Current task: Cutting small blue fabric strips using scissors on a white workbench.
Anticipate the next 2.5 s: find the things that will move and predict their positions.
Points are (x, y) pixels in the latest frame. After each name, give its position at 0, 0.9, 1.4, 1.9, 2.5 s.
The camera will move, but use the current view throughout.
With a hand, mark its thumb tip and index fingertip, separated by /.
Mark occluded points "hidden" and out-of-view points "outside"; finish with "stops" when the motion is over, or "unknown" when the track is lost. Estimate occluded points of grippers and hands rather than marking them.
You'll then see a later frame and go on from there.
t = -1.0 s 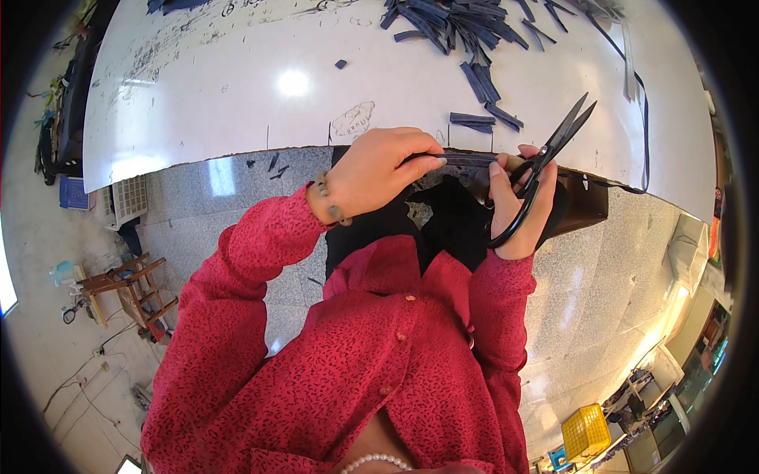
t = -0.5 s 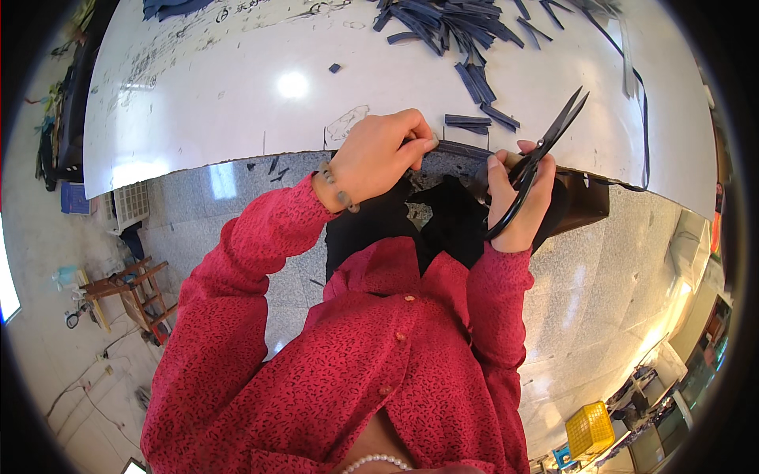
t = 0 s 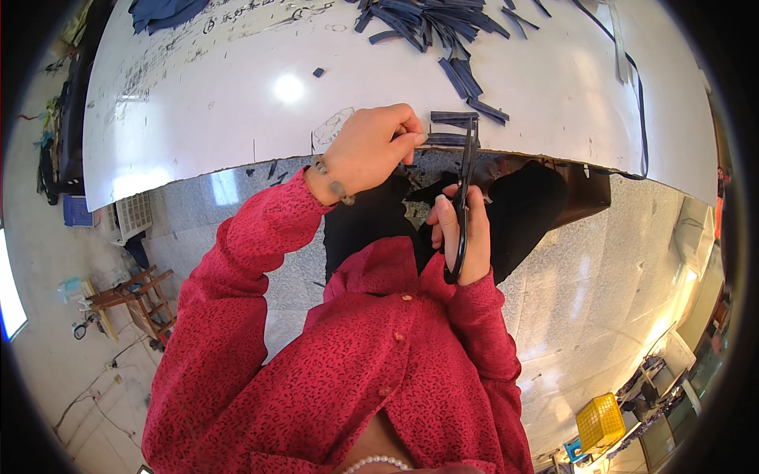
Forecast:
black-handled scissors: (465, 190) (446, 217) (440, 198) (445, 194) (498, 175)
left hand: (419, 139)/(413, 141) (418, 135)/(411, 142) (420, 137)/(413, 144) (420, 136)/(414, 141) (432, 186)/(432, 190)
right hand: (437, 198)/(447, 195) (430, 235)/(433, 223) (426, 203)/(425, 206) (421, 199)/(434, 207) (446, 191)/(476, 165)

